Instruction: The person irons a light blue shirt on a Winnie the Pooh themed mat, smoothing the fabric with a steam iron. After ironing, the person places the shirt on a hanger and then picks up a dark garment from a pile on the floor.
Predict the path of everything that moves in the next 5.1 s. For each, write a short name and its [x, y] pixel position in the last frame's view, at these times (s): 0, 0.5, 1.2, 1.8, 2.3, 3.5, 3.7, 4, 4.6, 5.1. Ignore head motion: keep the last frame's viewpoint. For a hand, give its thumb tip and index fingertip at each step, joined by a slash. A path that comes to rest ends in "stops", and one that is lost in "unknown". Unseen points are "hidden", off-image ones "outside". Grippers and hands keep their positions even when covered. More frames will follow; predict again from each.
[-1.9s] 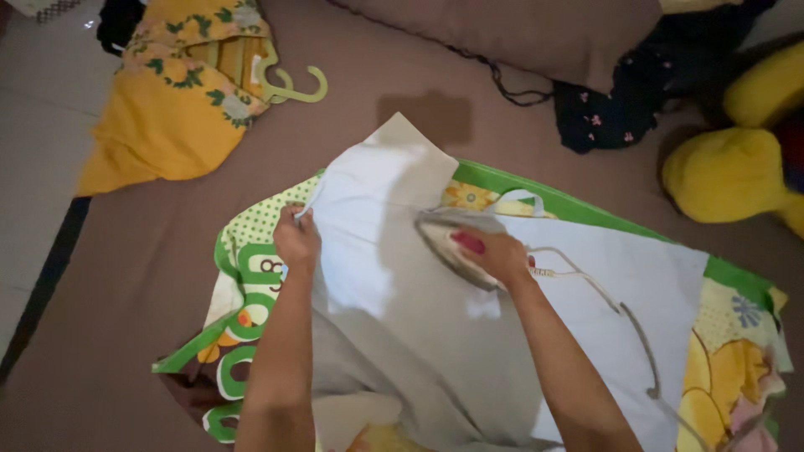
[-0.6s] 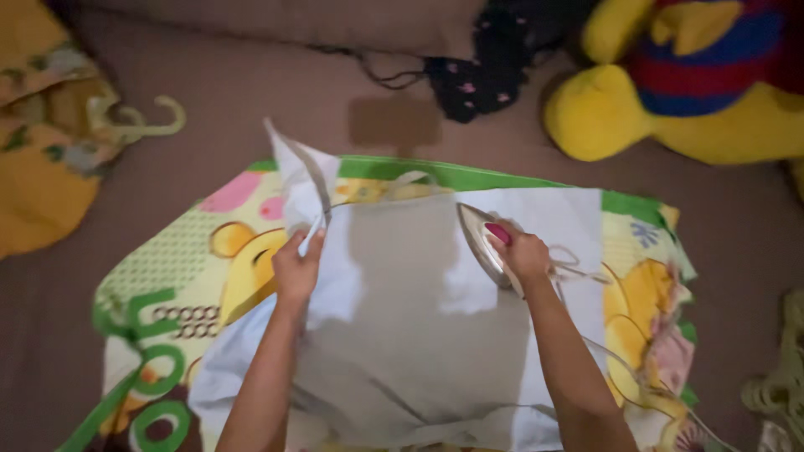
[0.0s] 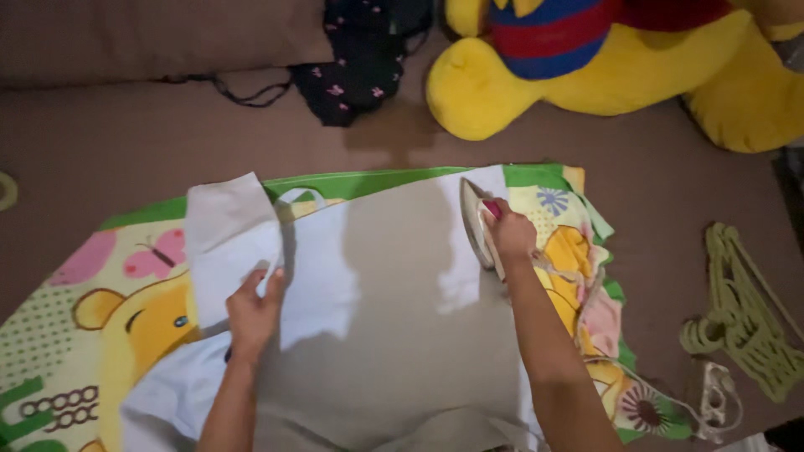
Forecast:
steam iron: [484, 223] [579, 227] [554, 268] stops
light blue shirt: [364, 320] [392, 323] [411, 404] outside hidden outside outside outside outside outside
left hand: [280, 273]/[268, 268] [317, 296]/[311, 290] [370, 350]/[347, 318] unknown
right hand: [485, 213]/[497, 201] [540, 245]/[539, 215] [398, 389]/[399, 352] outside unknown

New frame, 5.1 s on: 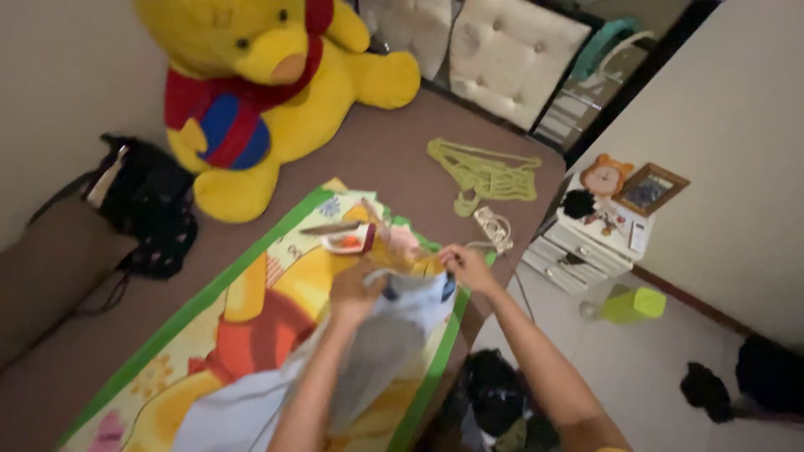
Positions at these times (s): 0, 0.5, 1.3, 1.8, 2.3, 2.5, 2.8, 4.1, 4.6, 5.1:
light blue shirt: [352, 358] [391, 273] [385, 256] [392, 253] [392, 255] [392, 255] [391, 258] [281, 429] [275, 434] [259, 443]
green plastic hanger: hidden hidden [476, 163] [476, 164] [480, 165] [480, 167] [478, 160] [255, 326] [239, 322] [213, 281]
left hand: [386, 276]/[378, 265] [441, 217]/[438, 212] [423, 223]/[421, 218] [419, 222]/[416, 218] [413, 225]/[410, 219] [413, 224]/[410, 218] [410, 227]/[406, 222] [292, 316]/[283, 303] [277, 326]/[271, 315] [231, 336]/[227, 322]
right hand: [446, 259]/[439, 255] [460, 207]/[461, 201] [464, 203]/[468, 191] [474, 195]/[469, 191] [470, 203]/[464, 194] [474, 206]/[467, 194] [483, 170]/[478, 165] [294, 291]/[285, 284] [276, 331]/[271, 314] [263, 306]/[243, 273]

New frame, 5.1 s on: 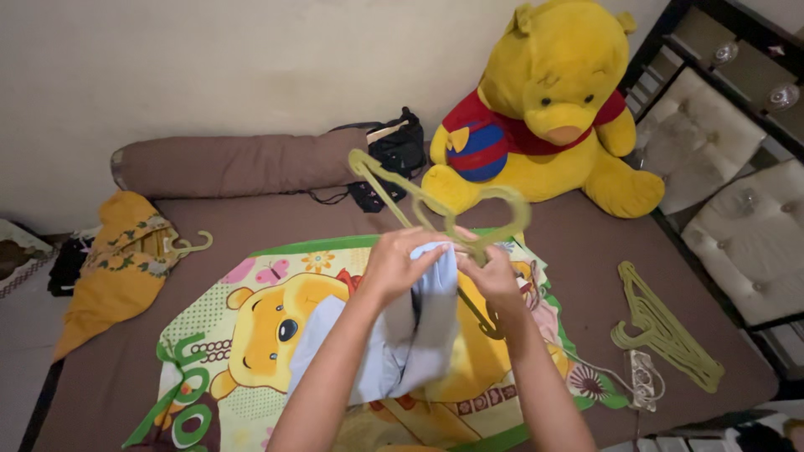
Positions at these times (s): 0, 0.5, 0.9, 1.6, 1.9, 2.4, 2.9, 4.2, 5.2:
light blue shirt: [389, 333] [394, 331] [399, 266] [406, 314] [387, 318] [375, 320] [377, 290] [454, 298] [453, 301]
green plastic hanger: [433, 220] [412, 253] [483, 111] [516, 153] [579, 145] [385, 218] [402, 229] [465, 231] [490, 259]
left hand: [445, 249]/[446, 241] [424, 243]/[427, 235] [381, 174]/[390, 158] [424, 205]/[422, 198] [411, 209]/[412, 199] [387, 186]/[391, 180] [364, 172]/[366, 162] [397, 203]/[396, 197] [394, 226]/[408, 223]
right hand: [452, 257]/[454, 228] [420, 279]/[424, 255] [475, 181]/[494, 123] [574, 188]/[547, 187] [589, 179]/[554, 193] [441, 217]/[423, 234] [437, 251]/[437, 249] [507, 258]/[507, 250] [541, 288]/[535, 271]

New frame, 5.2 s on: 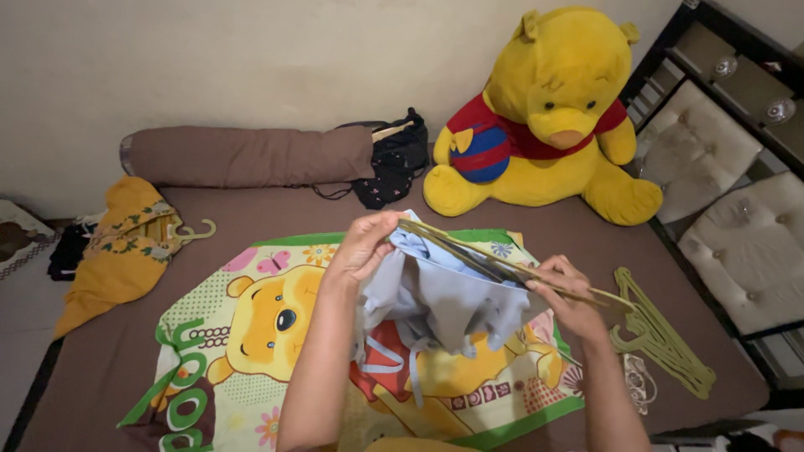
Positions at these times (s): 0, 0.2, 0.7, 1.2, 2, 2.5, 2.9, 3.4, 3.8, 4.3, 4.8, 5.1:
light blue shirt: [446, 295] [439, 294] [459, 294] [420, 260] [281, 302] [221, 357] [118, 427] outside outside outside outside outside
green plastic hanger: [484, 257] [483, 264] [480, 242] [458, 137] [266, 110] [163, 147] outside outside outside outside outside outside
left hand: [392, 219]/[405, 217] [396, 225]/[405, 216] [416, 227]/[414, 203] [300, 172]/[299, 147] [52, 201]/[18, 182] outside outside unknown
right hand: [532, 286]/[526, 270] [530, 292]/[524, 279] [508, 254]/[506, 244] [493, 119]/[501, 110] [396, 121]/[379, 94] [310, 142]/[303, 122] [120, 188]/[95, 159] outside outside outside outside outside

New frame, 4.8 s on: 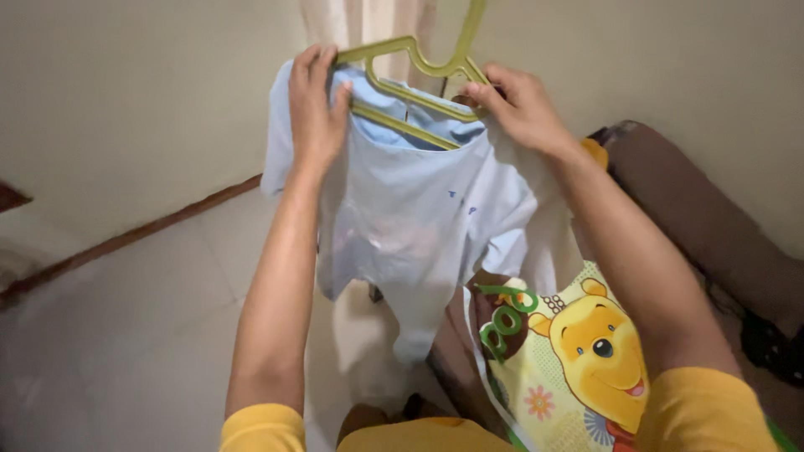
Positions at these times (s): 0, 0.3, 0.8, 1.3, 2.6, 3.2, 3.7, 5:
light blue shirt: [408, 220] [429, 189] [463, 162] [500, 145] [546, 181] [550, 198] [543, 208] [537, 205]
green plastic hanger: [421, 85] [451, 52] [520, 47] [568, 54] [619, 181] [607, 228] [592, 221] [592, 221]
left hand: [346, 87]/[330, 51] [417, 113]/[407, 85] [465, 102]/[466, 87] [489, 109]/[498, 74] [517, 187]/[520, 183] [521, 221]/[526, 218] [491, 231]/[481, 225] [496, 221]/[502, 202]
right hand: [474, 88]/[469, 95] [481, 53]/[475, 65] [502, 52]/[506, 45] [550, 55]/[554, 52] [609, 185]/[610, 184] [600, 231]/[605, 232] [546, 237]/[539, 253] [505, 243]/[524, 234]

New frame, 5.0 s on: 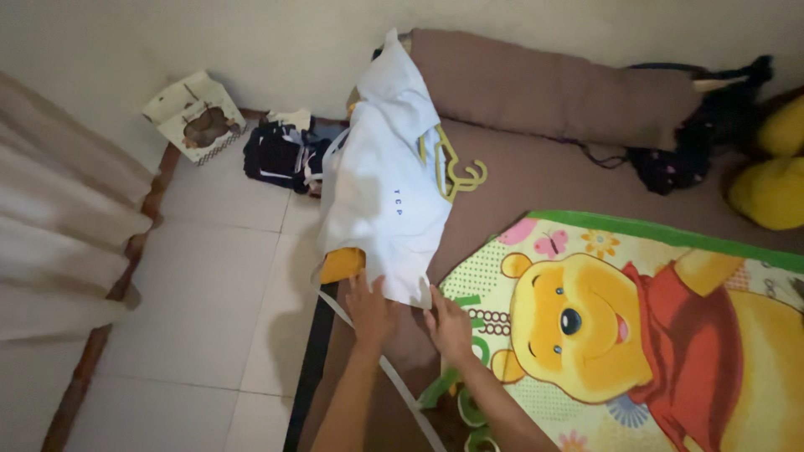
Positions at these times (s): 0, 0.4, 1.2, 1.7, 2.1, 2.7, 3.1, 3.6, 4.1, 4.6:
left hand: [395, 303]/[380, 277] [458, 401]/[446, 346] outside outside outside outside outside outside outside outside
right hand: [426, 312]/[433, 284] [455, 391]/[474, 349] outside outside outside outside outside outside outside outside

